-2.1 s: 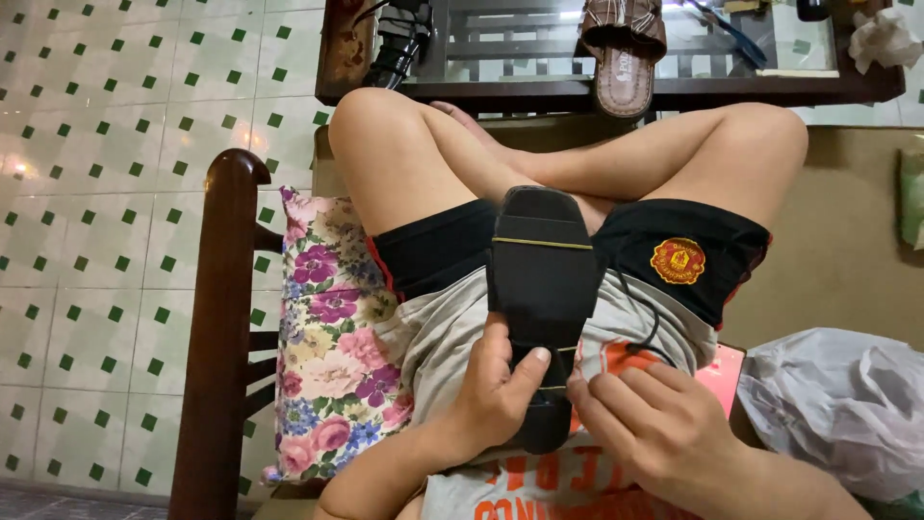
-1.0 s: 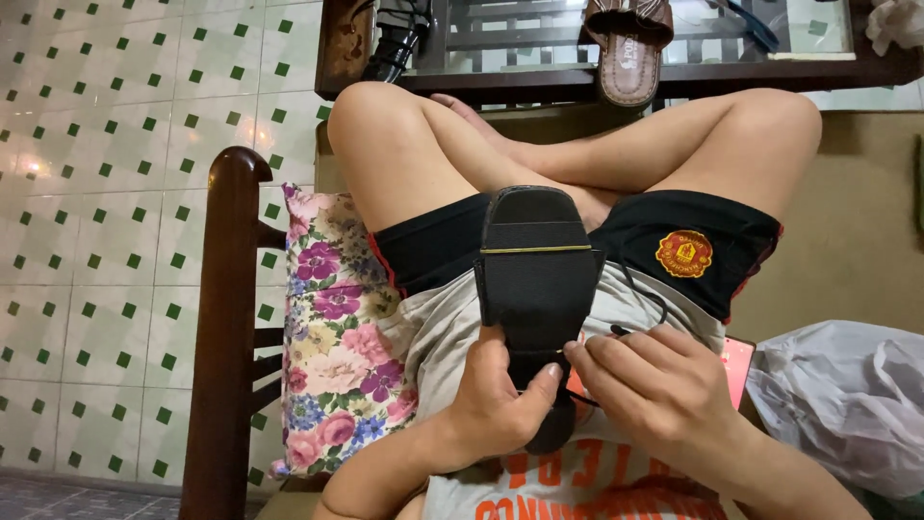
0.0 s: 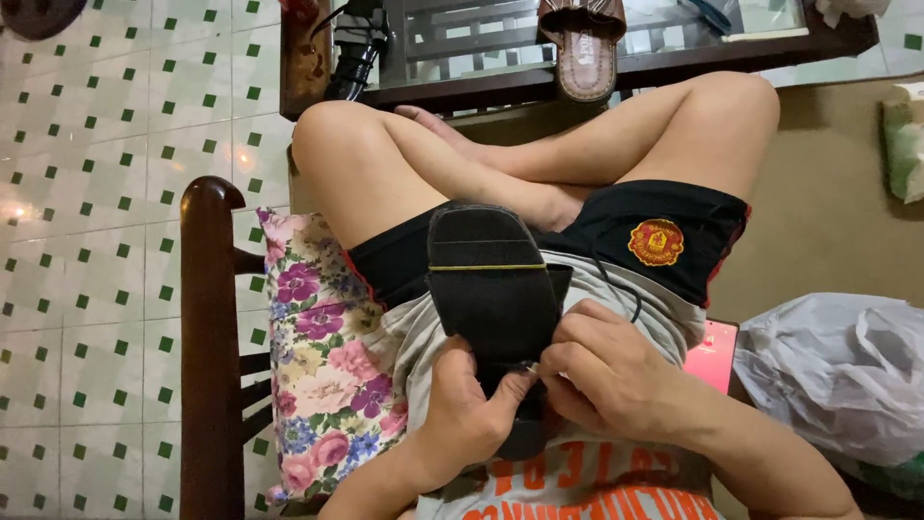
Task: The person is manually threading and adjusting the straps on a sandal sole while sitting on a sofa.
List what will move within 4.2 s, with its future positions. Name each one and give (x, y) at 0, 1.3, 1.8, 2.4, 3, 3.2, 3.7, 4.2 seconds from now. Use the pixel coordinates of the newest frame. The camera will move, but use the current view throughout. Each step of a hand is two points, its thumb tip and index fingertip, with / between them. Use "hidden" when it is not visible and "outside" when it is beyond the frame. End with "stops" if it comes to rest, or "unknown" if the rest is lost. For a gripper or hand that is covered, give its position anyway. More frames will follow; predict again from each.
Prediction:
black sandal sole: (494, 318) (518, 313) (521, 315) stops
black cord strap: (621, 293) (587, 285) (554, 388) (559, 361) (568, 346) (573, 351) (577, 348) (580, 339)
left hand: (528, 367)/(496, 365) (525, 365)/(485, 377) (528, 350)/(503, 349) (526, 345)/(495, 363) (531, 350)/(495, 367) stops
right hand: (545, 368)/(550, 375) (546, 348)/(541, 350) (535, 342)/(573, 343) (582, 340)/(559, 322) (586, 324)/(586, 331) (576, 323)/(592, 312) (579, 356)/(570, 351) (584, 324)/(587, 331)

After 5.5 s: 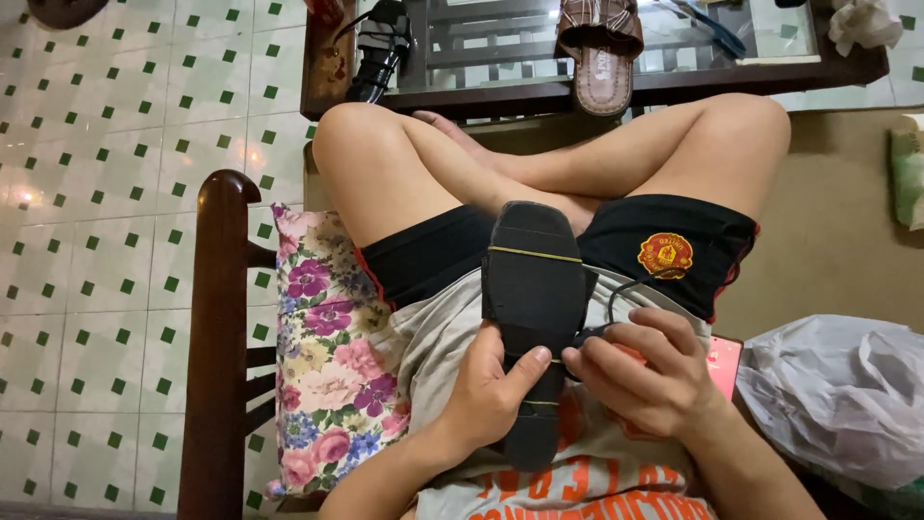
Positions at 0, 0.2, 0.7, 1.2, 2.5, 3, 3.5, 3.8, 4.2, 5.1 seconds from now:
black cord strap: (606, 321) (603, 326) (616, 326) (652, 302) (643, 316) (709, 281) (760, 254) (604, 323) (581, 343) (646, 337)
left hand: (542, 348)/(537, 334) (539, 349)/(523, 351) (539, 354)/(509, 363) (540, 354)/(494, 369) (538, 356)/(496, 370) (535, 357)/(490, 375) (529, 355)/(491, 370) (515, 352)/(492, 379) (522, 365)/(493, 379) (545, 373)/(519, 344)
right hand: (574, 358)/(573, 362) (567, 360)/(586, 365) (690, 281)/(687, 301) (811, 207)/(813, 204) (779, 268)/(779, 260) unknown

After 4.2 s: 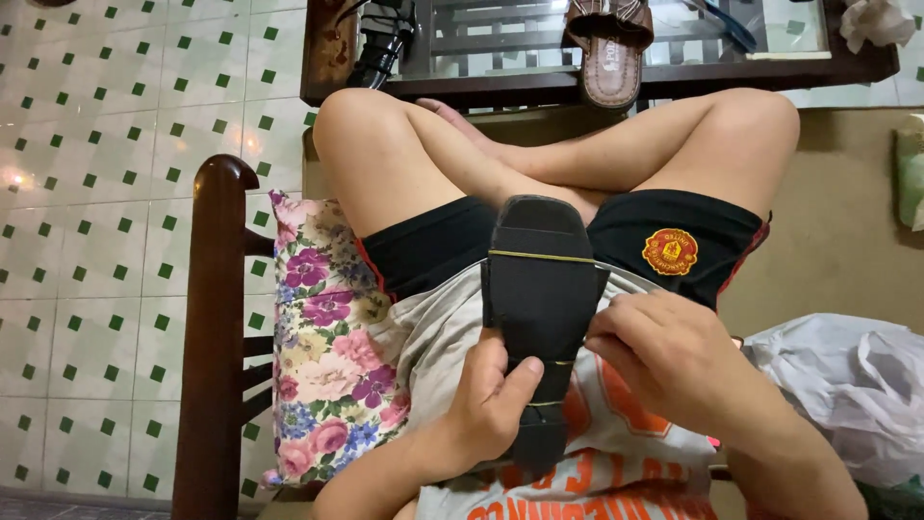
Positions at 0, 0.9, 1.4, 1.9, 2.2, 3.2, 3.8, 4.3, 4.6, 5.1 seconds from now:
black sandal sole: (540, 321) (531, 317) (533, 319) (540, 320) (537, 322) (539, 324) (546, 320) (544, 323) (544, 316) (502, 311)
black cord strap: (595, 339) (663, 335) (680, 317) (673, 313) (680, 313) (571, 388) (570, 384) (600, 388) (595, 383) (656, 341)
left hand: (531, 360)/(502, 374) (557, 369)/(529, 339) (554, 371)/(529, 352) (557, 377)/(520, 379) (555, 378)/(530, 367) (558, 367)/(515, 372) (573, 363)/(516, 380) (569, 369)/(539, 374) (556, 355)/(511, 382) (532, 352)/(495, 369)
right hand: (592, 332)/(605, 341) (576, 414)/(566, 390) (586, 376)/(571, 361) (576, 356)/(582, 368) (578, 375)/(582, 387) (579, 376)/(570, 371) (569, 374)/(597, 368) (600, 364)/(585, 330) (590, 361)/(565, 345) (769, 262)/(771, 245)

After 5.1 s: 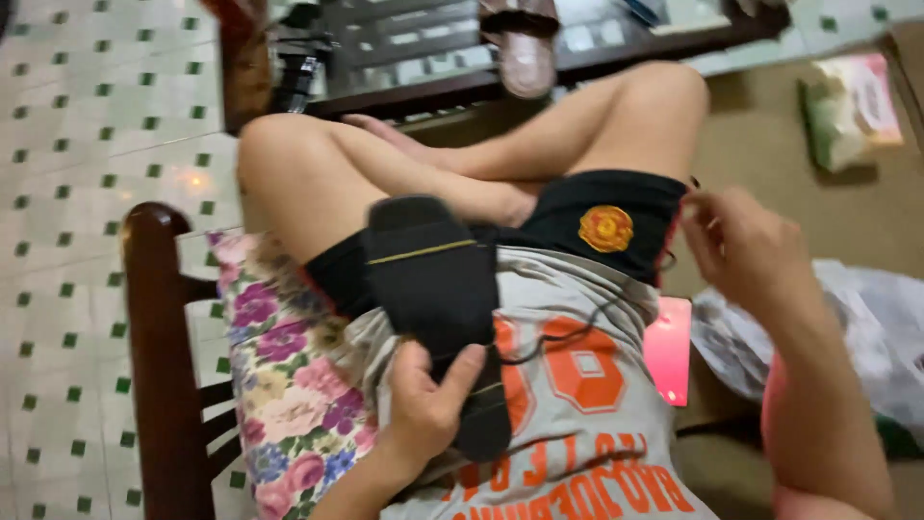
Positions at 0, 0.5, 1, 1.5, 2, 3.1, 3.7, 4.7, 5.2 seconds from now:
black sandal sole: (445, 318) (448, 311) (479, 307) stops
black cord strap: (592, 325) (606, 315) (622, 314) (622, 318) (629, 316) (631, 318) (629, 317) (626, 317) (634, 320)
smartphone: (667, 351) (667, 351) (676, 359) (707, 311) (715, 302) (730, 297) (726, 298) (726, 299) (705, 314)
left hand: (477, 354)/(445, 375) (483, 356)/(456, 371) (512, 351)/(471, 371) (512, 353)/(471, 376) (517, 351)/(482, 371) (514, 350)/(495, 345) (512, 352)/(490, 353) (508, 354)/(469, 373) (518, 353)/(485, 350)
right hand: (691, 233)/(690, 217) (657, 314)/(685, 260) (635, 318)/(685, 283) (679, 279)/(741, 255) (736, 321)/(753, 276) (710, 343)/(717, 266) (712, 347)/(719, 268) (723, 346)/(719, 266) (750, 318)/(772, 250)

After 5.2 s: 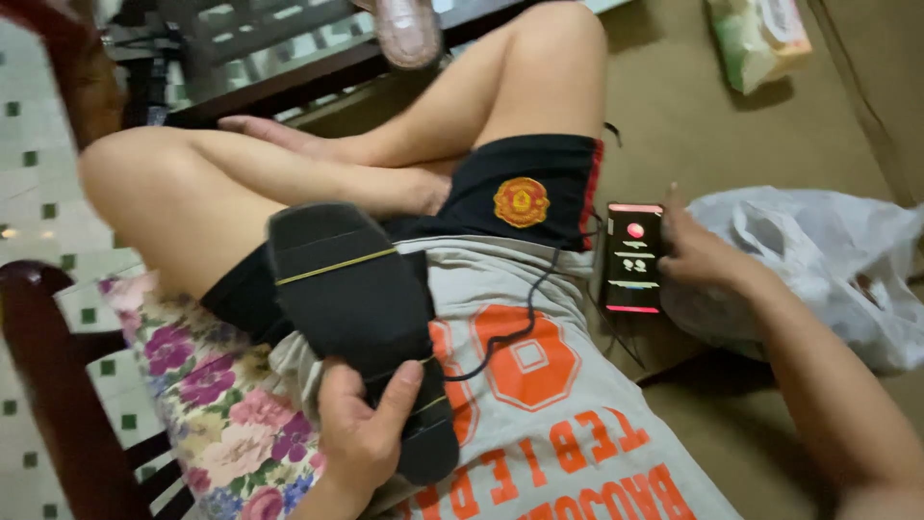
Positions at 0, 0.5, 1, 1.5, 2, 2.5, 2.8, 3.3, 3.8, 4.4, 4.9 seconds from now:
black sandal sole: (364, 329) (385, 333) (367, 336) (338, 339) (347, 346) (361, 339) (355, 342) (353, 342) (362, 342) stops
black cord strap: (531, 300) (554, 304) (405, 412) (371, 391) (401, 373) (392, 384) (395, 393) (404, 384) (416, 382) (445, 343) (435, 356)
left hand: (411, 367)/(380, 370) (394, 370)/(372, 404) (389, 373)/(348, 407) (362, 385)/(308, 375) (389, 387)/(382, 375) (387, 393)/(385, 388) (383, 391)/(384, 388) (381, 394)/(380, 395) (389, 393)/(386, 392) stops
right hand: (662, 260)/(674, 185) (456, 382)/(441, 353) (391, 375)/(389, 376) (378, 392)/(374, 385) (415, 370)/(426, 385) (410, 386)/(376, 362) (396, 376)/(395, 370) (406, 369)/(383, 363) (412, 374)/(390, 363) (432, 299)/(440, 285) (416, 365)/(455, 369)

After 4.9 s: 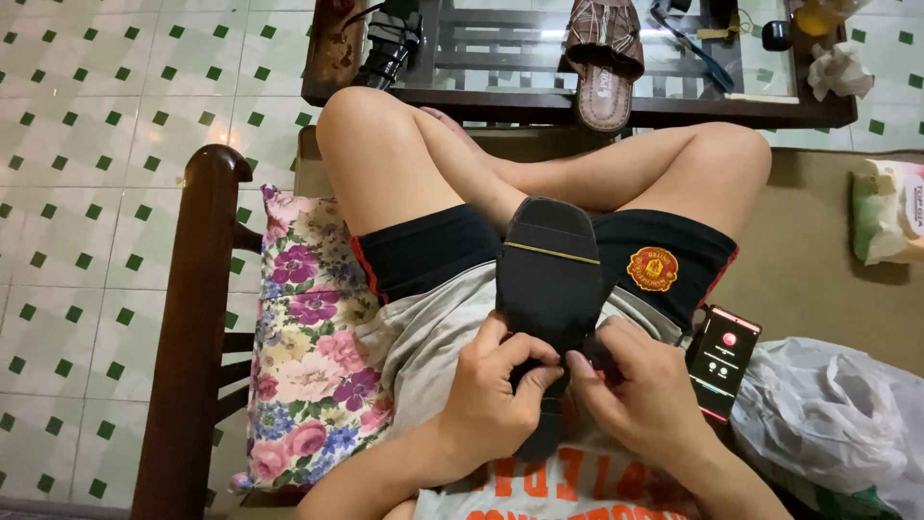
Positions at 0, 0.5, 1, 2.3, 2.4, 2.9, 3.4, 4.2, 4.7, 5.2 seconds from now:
black cord strap: (595, 354) (627, 334) (620, 387) (620, 376) (609, 376) (616, 322) (622, 300) (630, 301) (651, 330) (652, 345)
left hand: (552, 366)/(556, 365) (550, 368)/(555, 364) (548, 362)/(548, 356) (552, 366)/(553, 361) (552, 365)/(554, 360) (553, 367)/(552, 362) (549, 368)/(544, 346) (545, 364)/(551, 358) (547, 366)/(544, 352) (550, 370)/(542, 363)
right hand: (575, 355)/(609, 372) (686, 258)/(703, 262) (675, 245)/(659, 259) (682, 299)/(656, 303) (619, 349)/(593, 356) (770, 326)/(765, 282) (608, 357)/(587, 343) (601, 348)/(612, 343) (586, 398)/(599, 399) (589, 396)/(598, 369)

